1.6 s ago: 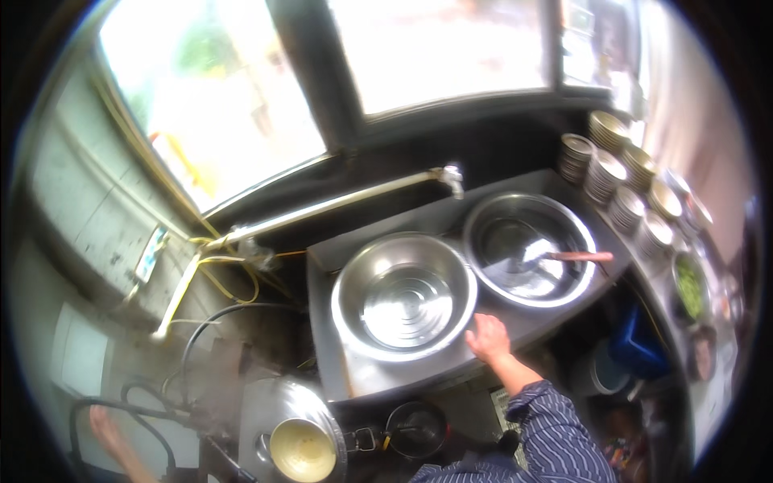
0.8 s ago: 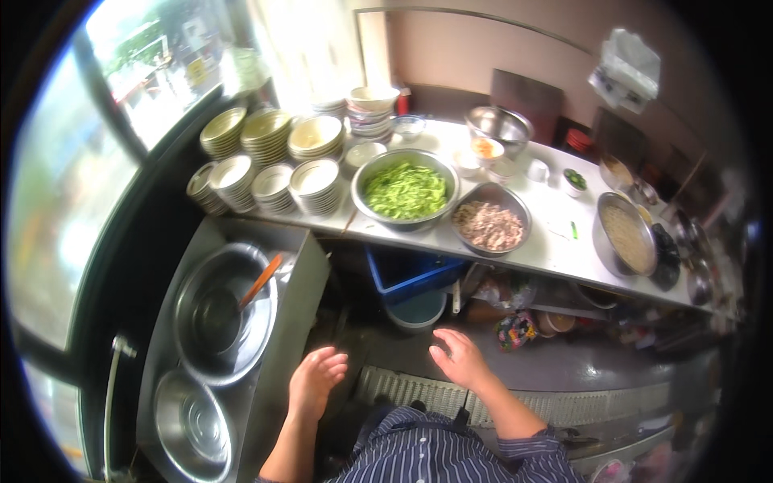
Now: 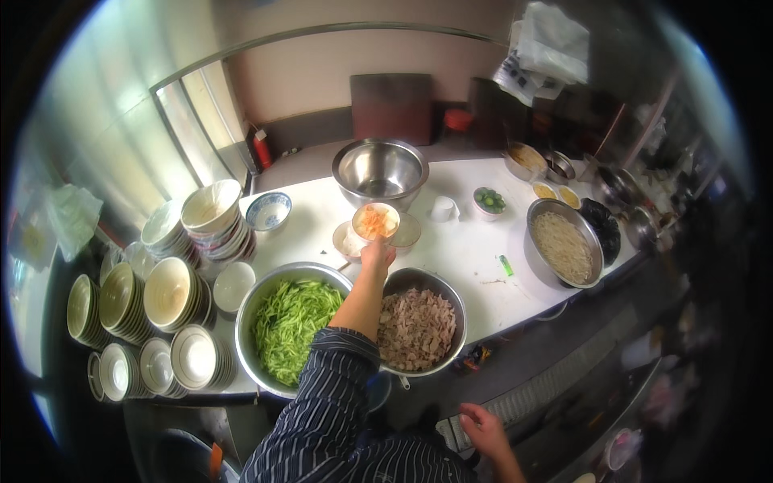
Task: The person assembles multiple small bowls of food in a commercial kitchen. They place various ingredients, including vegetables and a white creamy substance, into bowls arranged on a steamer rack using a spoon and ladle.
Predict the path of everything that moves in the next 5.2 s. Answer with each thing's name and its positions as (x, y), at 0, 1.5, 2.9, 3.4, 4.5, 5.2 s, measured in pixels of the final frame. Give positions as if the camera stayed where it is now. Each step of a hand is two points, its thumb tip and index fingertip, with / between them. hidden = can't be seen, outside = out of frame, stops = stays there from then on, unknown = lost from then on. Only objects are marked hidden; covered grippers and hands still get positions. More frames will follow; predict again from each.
bowl of carrot and radish: (376, 222) (568, 321) (679, 341) (693, 300) (723, 299) (722, 316)
red-rimmed bowl of white food: (403, 231) (365, 235) (671, 291) (675, 265) (701, 260) (724, 292)
left hand: (377, 234)/(380, 238) (364, 240)/(364, 232) (665, 282)/(660, 290) (672, 259)/(667, 266) (698, 254)/(695, 260) (722, 290)/(720, 294)
right hand: (461, 418)/(463, 406) (568, 352)/(556, 335) (670, 361)/(664, 361) (689, 314)/(682, 314) (721, 306)/(720, 308) (721, 321)/(719, 325)

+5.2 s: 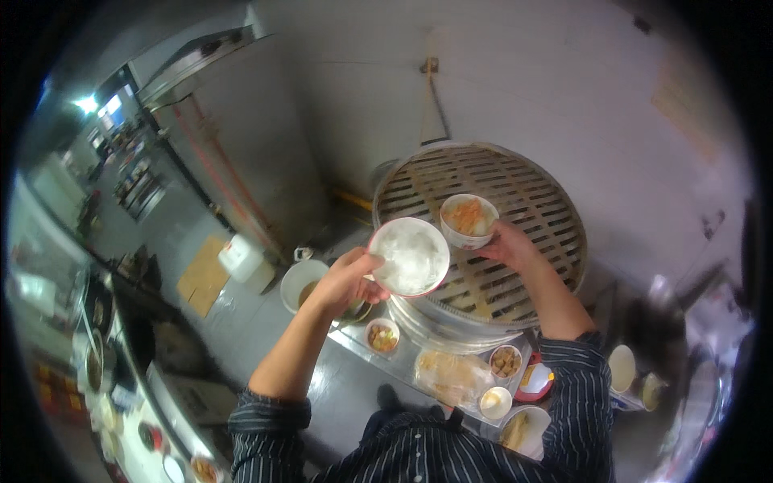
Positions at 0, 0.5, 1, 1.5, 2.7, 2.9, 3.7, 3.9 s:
red-rimmed bowl of white food: (408, 256) (421, 233) (418, 235) (418, 235) hidden hidden hidden hidden
left hand: (374, 257)/(384, 258) (404, 222)/(402, 233) (408, 357)/(396, 371) (513, 469)/(514, 466) outside unknown
right hand: (488, 226)/(480, 223) (494, 221)/(488, 227) (532, 422)/(531, 414) outside unknown

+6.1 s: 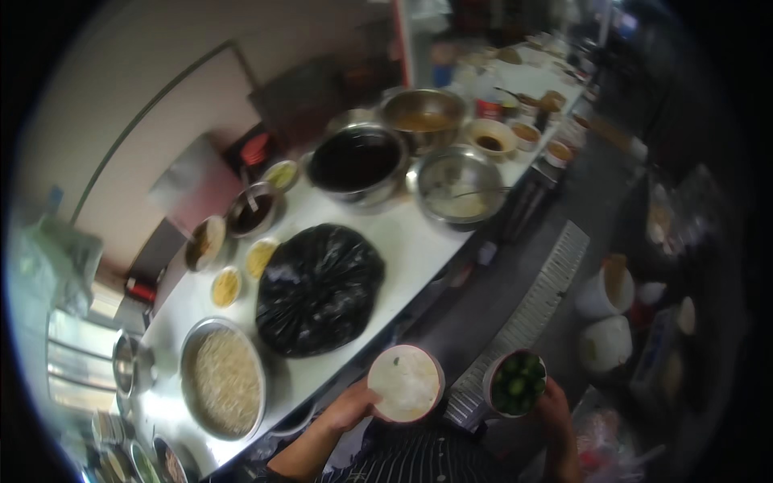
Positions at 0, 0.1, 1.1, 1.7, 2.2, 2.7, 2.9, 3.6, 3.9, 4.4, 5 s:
red-rimmed bowl of white food: (405, 383) (423, 360) (651, 171) (703, 177) (702, 145) (731, 167) hidden hidden hidden hidden hidden
bowl of cucumber chunks: (516, 383) (527, 371) (632, 265) (699, 305) (736, 289) (704, 228) stops
left hand: (371, 411)/(381, 386) (401, 361)/(408, 341) (643, 156)/(645, 158) (699, 164)/(700, 170) (702, 136)/(703, 141) (730, 153)/(730, 162) unknown
right hand: (528, 397)/(525, 384) (548, 372)/(545, 361) (682, 241)/(680, 238) (729, 267)/(727, 269) unknown

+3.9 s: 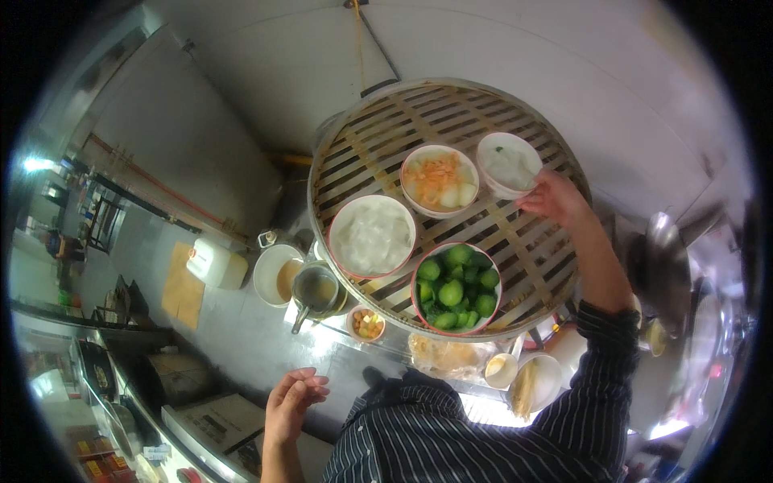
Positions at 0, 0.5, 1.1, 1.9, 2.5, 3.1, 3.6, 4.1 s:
red-rimmed bowl of white food: (508, 165) (483, 192) stops
left hand: (301, 381)/(311, 373) (293, 398)/(303, 389) (281, 416)/(290, 408) (281, 417)/(290, 408) (278, 428)/(287, 419) (277, 431)/(286, 423) (288, 421)/(299, 415) (298, 428)/(309, 422)
right hand: (536, 175)/(525, 181) (496, 151)/(491, 147) (494, 160)/(496, 158) (496, 174)/(492, 169) (497, 185)/(491, 181) (499, 170)/(500, 169) (635, 311)/(631, 310) (498, 436)/(503, 436)

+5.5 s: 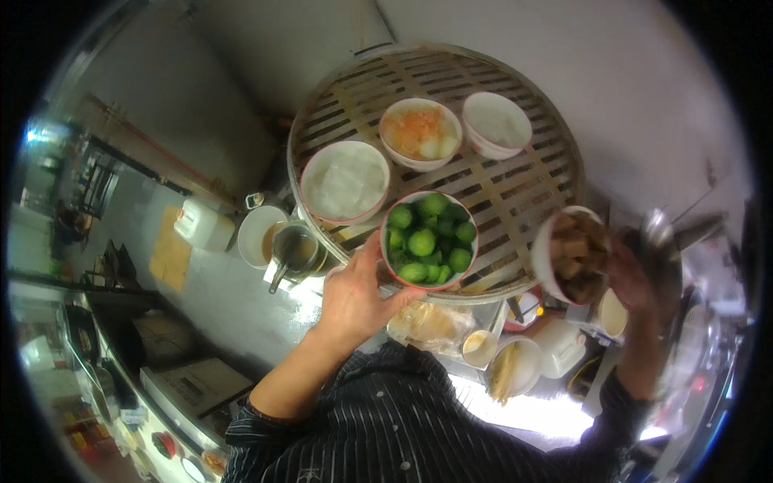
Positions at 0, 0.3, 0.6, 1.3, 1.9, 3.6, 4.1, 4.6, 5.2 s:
bowl of cucumber chunks: (429, 240) (426, 248) outside stops
bowl of brown tofu pieces: (574, 256) (524, 249) outside stops
bowl of yellow food chunks: hidden hidden hidden outside outside outside outside outside (161, 452)
left hand: (418, 293)/(382, 229) (405, 295)/(377, 240) (331, 342)/(322, 320) outside outside outside outside outside outside
right hand: (601, 259)/(589, 232) (545, 242)/(528, 223) (616, 210)/(601, 181) (219, 482)/(218, 475) outside outside outside outside (160, 460)/(161, 452)

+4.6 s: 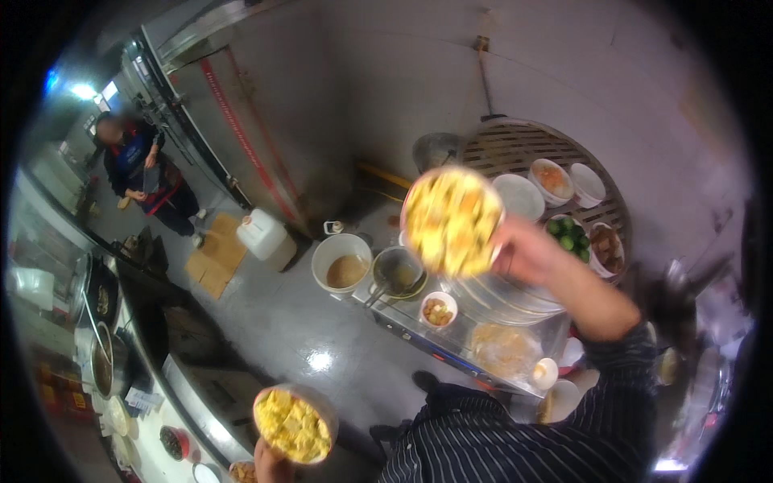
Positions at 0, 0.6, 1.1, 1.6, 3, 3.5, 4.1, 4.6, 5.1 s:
bowl of yellow food chunks: (453, 222) (456, 179) (426, 210) (426, 210) (426, 210) (426, 210) hidden hidden hidden
bowl of yellow food chunks: (295, 424) (294, 359) (386, 149) (437, 158) (413, 182) (413, 182) hidden hidden hidden
left hand: (277, 435)/(286, 413) (260, 372)/(273, 349) (349, 160)/(365, 165) (417, 155)/(416, 161) (202, 347)/(209, 343) (211, 447)/(217, 448) (206, 456)/(212, 455) (156, 446)/(163, 444) (145, 443)/(154, 442)
right hand: (493, 240)/(465, 221) (473, 177)/(463, 178) (534, 248)/(526, 222) (489, 445)/(487, 425) (388, 455)/(380, 446) (293, 458)/(289, 452) (163, 434)/(164, 435) (127, 368)/(120, 360) (95, 372)/(92, 373)

